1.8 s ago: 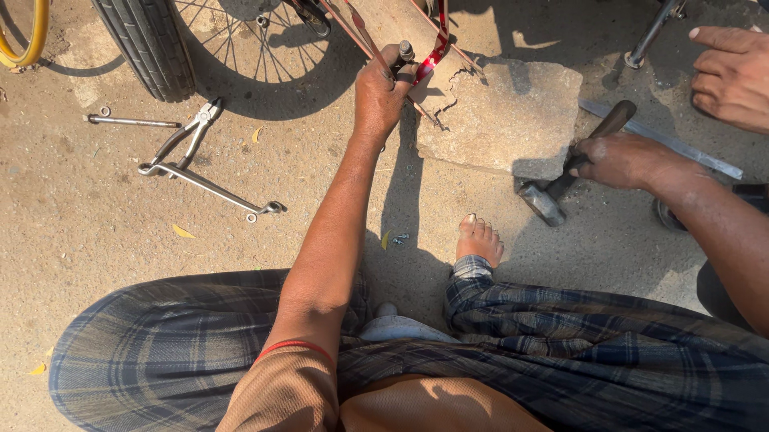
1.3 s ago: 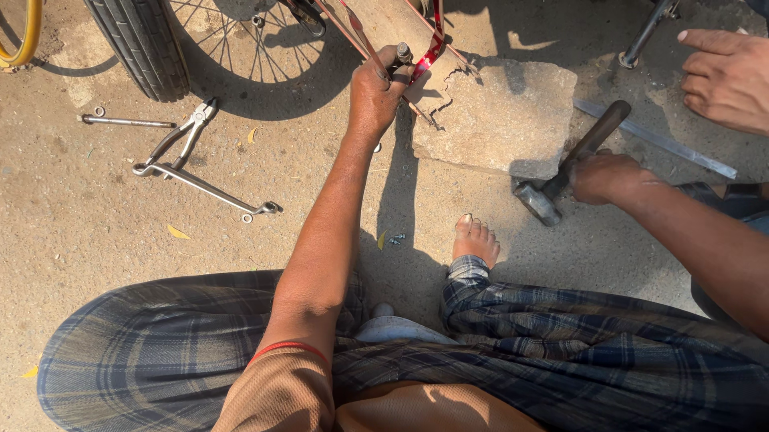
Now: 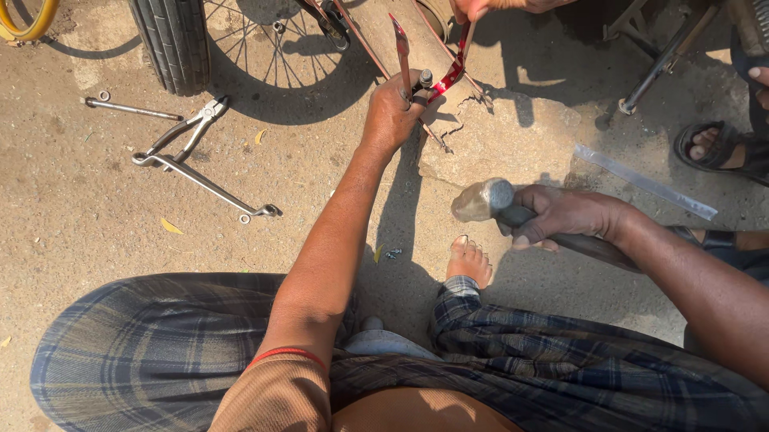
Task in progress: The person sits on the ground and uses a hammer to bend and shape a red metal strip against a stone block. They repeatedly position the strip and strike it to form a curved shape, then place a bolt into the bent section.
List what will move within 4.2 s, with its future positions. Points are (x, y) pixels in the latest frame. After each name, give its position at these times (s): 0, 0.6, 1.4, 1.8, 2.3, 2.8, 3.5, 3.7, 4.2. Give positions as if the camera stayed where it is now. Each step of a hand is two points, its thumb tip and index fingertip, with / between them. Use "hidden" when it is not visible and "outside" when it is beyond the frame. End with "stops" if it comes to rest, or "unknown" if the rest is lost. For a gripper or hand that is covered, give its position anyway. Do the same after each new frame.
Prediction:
hammer: (523, 218) (495, 103) (478, 234) (485, 233) stops
red U-shaped metal strip: (447, 79) (430, 88) (432, 92) (433, 86) (420, 81) (408, 119) (284, 123) stops
metal punch: (423, 82) (428, 76) (420, 54) (445, 34) (434, 87) (424, 135) (469, 60) (456, 69) (443, 79)
dusty red-edged mudguard: (402, 42) (402, 42) (402, 42) (402, 42) (402, 42) (402, 42) (402, 42) (428, 74) (426, 71)
left hand: (429, 94)/(424, 82) (430, 92)/(426, 73) (437, 80)/(434, 62) (447, 49)/(444, 25) (410, 5)/(410, 10) (432, 143)/(422, 145) (362, 101)/(340, 109) (407, 65)/(404, 73) (404, 74)/(405, 81)
right hand: (513, 247)/(510, 233) (481, 130)/(491, 90) (496, 258)/(484, 238) (493, 237)/(491, 231) (493, 139)/(493, 134) (411, 170)/(418, 161) (456, 72)/(452, 68) (444, 74)/(445, 71) (439, 86)/(437, 82)

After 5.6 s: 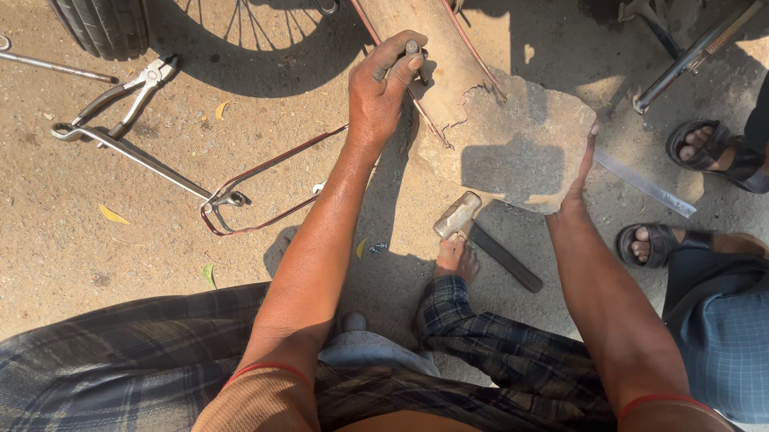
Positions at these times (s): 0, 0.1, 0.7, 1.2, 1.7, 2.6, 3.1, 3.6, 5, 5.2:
red U-shaped metal strip: (274, 161) (274, 161) (274, 161) (274, 161) (274, 161) (280, 145) (287, 136) hidden (451, 64) (451, 65)
metal punch: (413, 53) (422, 52) (398, 37) (418, 30) (407, 24) hidden hidden hidden (444, 47) (410, 51)
flat stone block: (511, 144) (518, 148) (485, 143) (469, 143) stops
dusty red-edged mudguard: (439, 50) (447, 32) (426, 76) (464, 111) (482, 109) (502, 152) (504, 139) (526, 159) (536, 150) (526, 121)
left hand: (421, 61)/(421, 43) (428, 59)/(428, 41) (403, 37)/(401, 13) (421, 43)/(422, 22) (396, 23)/outside (264, 135)/(248, 121) (294, 101)/(285, 97) unknown
right hand: (600, 134)/(560, 118) (597, 129)/(554, 114) (584, 109)/(560, 113) (492, 82)/(501, 72) (500, 81)/(520, 85) (514, 63)/(523, 53) (501, 74)/(510, 69) (502, 79)/(511, 69) (494, 78)/(504, 75) (495, 79)/(503, 76)

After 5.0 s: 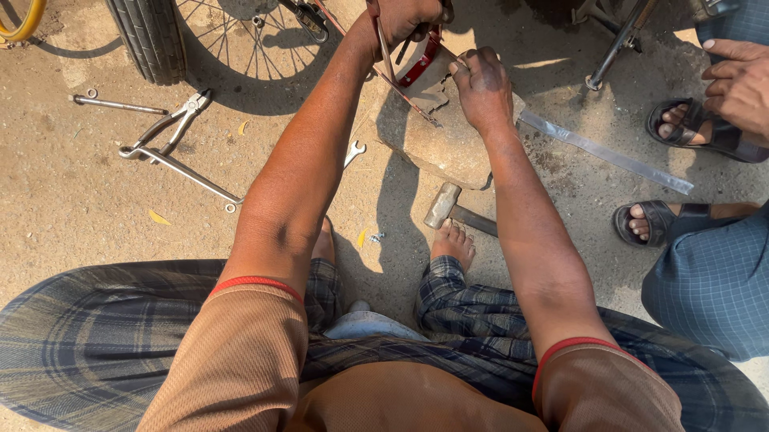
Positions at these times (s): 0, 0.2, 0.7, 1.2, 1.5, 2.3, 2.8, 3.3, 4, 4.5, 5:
hammer: (466, 217) (466, 217) (466, 217) (466, 217) (466, 217) (473, 215) (470, 217) (470, 217) (469, 217) (472, 218) (491, 135)
metal punch: (405, 46) (377, 52) (329, 109) (296, 148) (296, 148) (296, 148) (296, 148) hidden hidden hidden hidden
small open-end wrench: (352, 154) (352, 154) (352, 154) (355, 152) (336, 132) (427, 35) (426, 30) (403, 10) (414, 28) (416, 40) (407, 48)
dusty red-edged mudguard: (430, 78) (412, 53) (418, 97) (407, 62) (454, 46) stops
left hand: (440, 19)/(441, 21) (418, 2)/(415, 17) (324, 123)/(324, 121) (351, 157)/(341, 148) (338, 127)/(340, 118) (420, 49)/(417, 45) (415, 43)/(418, 43) (406, 17)/(406, 17) (415, 42)/(407, 35) (416, 57)/(411, 52) (406, 66)/(405, 63)
right hand: (453, 65)/(464, 62) (454, 65)/(463, 63) (461, 57)/(468, 47) (453, 61)/(468, 53) (480, 56)/(502, 36) (486, 236)/(497, 222) (477, 258)/(485, 248) (477, 250)/(483, 243) (477, 248)/(482, 242) (487, 235)/(492, 221) (499, 181)/(507, 136)

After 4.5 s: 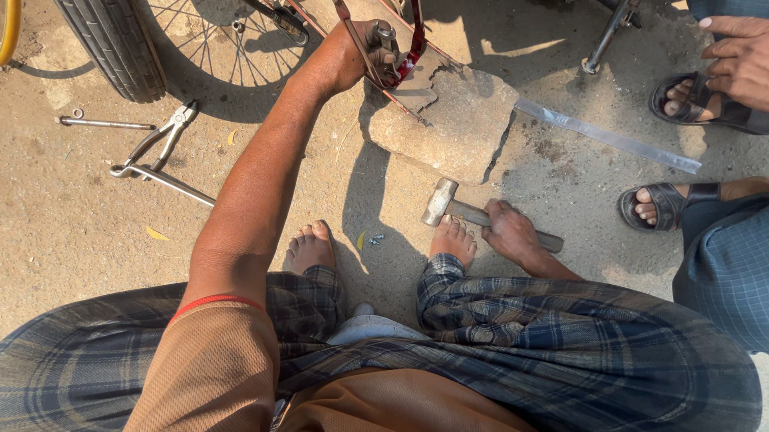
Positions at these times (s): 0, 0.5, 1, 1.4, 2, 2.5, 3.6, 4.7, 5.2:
hammer: (471, 214) (477, 134) (436, 54) (434, 56) (451, 34) (478, 96) (487, 104) (431, 20) (439, 27)
left hand: (394, 54)/(388, 49) (385, 64)/(384, 61) (387, 67)/(386, 63) (393, 71)/(388, 68) (391, 72)/(391, 69) (356, 7)/(364, 5) (395, 54)/(395, 48) stops
right hand: (487, 230)/(492, 215) (486, 183)/(493, 133) (448, 97)/(459, 36) (446, 102)/(453, 33) (438, 85)/(457, 17) (489, 135)/(503, 92) (498, 144)/(509, 103) (433, 73)/outside (454, 90)/(458, 10)

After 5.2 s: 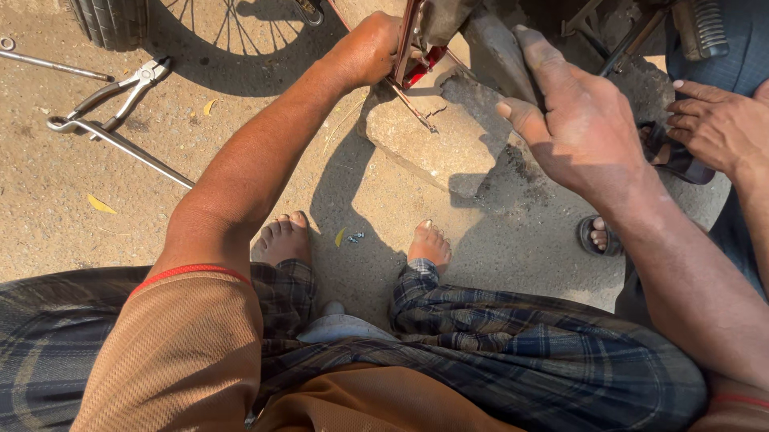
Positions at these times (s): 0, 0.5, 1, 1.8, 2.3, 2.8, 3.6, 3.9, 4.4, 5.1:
hammer: (495, 54) (491, 61) (511, 103) (541, 117) (559, 153) (515, 195) (504, 197) (508, 195) (506, 198) (529, 187)
red U-shaped metal strip: (423, 65) (419, 72) (421, 65) (484, 93) (502, 188) (513, 194) stops
metal punch: hidden hidden (268, 152) (268, 152) (268, 152) (268, 152) (415, 55) (438, 44) (436, 52) (434, 62)
small open-end wrench: hidden (410, 47) (358, 49) (451, 98) (484, 201) (362, 180) (358, 169) stops
left hand: (413, 60)/(408, 55) (411, 53)/(405, 48) (387, 75)/(387, 56) (480, 138)/(484, 148) (494, 219)/(485, 229) (356, 191)/(348, 181) (387, 68)/(383, 63) (415, 58)/(410, 49) (416, 69)/(409, 58) (421, 75)/(417, 59)
right hand: (500, 117)/(519, 44) (501, 114)/(522, 44) (515, 151)/(528, 97) (537, 152)/(553, 113) (551, 159)/(550, 165) (507, 216)/(512, 214) (497, 220)/(512, 223) (495, 224)/(506, 224) (495, 221)/(503, 222) (523, 202)/(521, 197)

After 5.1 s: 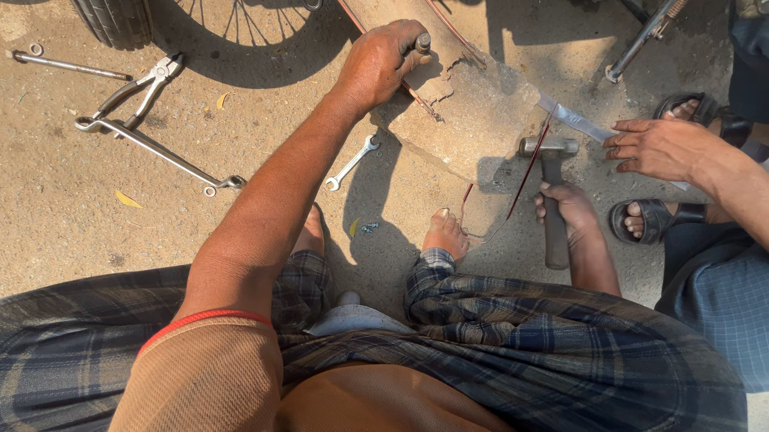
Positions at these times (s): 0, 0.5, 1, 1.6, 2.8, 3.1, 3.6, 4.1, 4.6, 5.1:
hammer: (552, 175) (584, 123) (438, 107) (421, 92) (513, 102) (600, 121) (554, 212) (540, 221) (524, 242) (524, 242)
red U-shaped metal strip: (526, 178) (526, 178) (526, 178) (526, 178) (526, 178) (526, 178) (526, 178) (542, 190) (543, 252) (557, 178)
metal punch: (422, 46) (422, 47) (421, 47) (416, 58) (377, 14) (323, 45) (358, 64) (353, 66) hidden hidden
dusty red-edged mudguard: (402, 14) (402, 14) (402, 14) (402, 14) (402, 14) (402, 14) (356, 91) (339, 84) (406, 103) (406, 103)
left hand: (425, 58)/(421, 41) (434, 56)/(427, 37) (433, 52)/(427, 39) (434, 53)/(425, 40) (388, 5)/outside (347, 38)/(353, 46) (399, 53)/(395, 63) (392, 43)/(394, 52) (315, 53)/(320, 66) (360, 81)/(353, 77)
right hand: (544, 191)/(543, 185) (598, 147)/(633, 94) (501, 92)/(534, 9) (501, 100)/(526, 25) (529, 112)/(543, 65) (594, 113)/(591, 116) (554, 196)/(548, 200) (556, 193)/(566, 187) (589, 207)/(567, 209) (531, 185)/(530, 193)

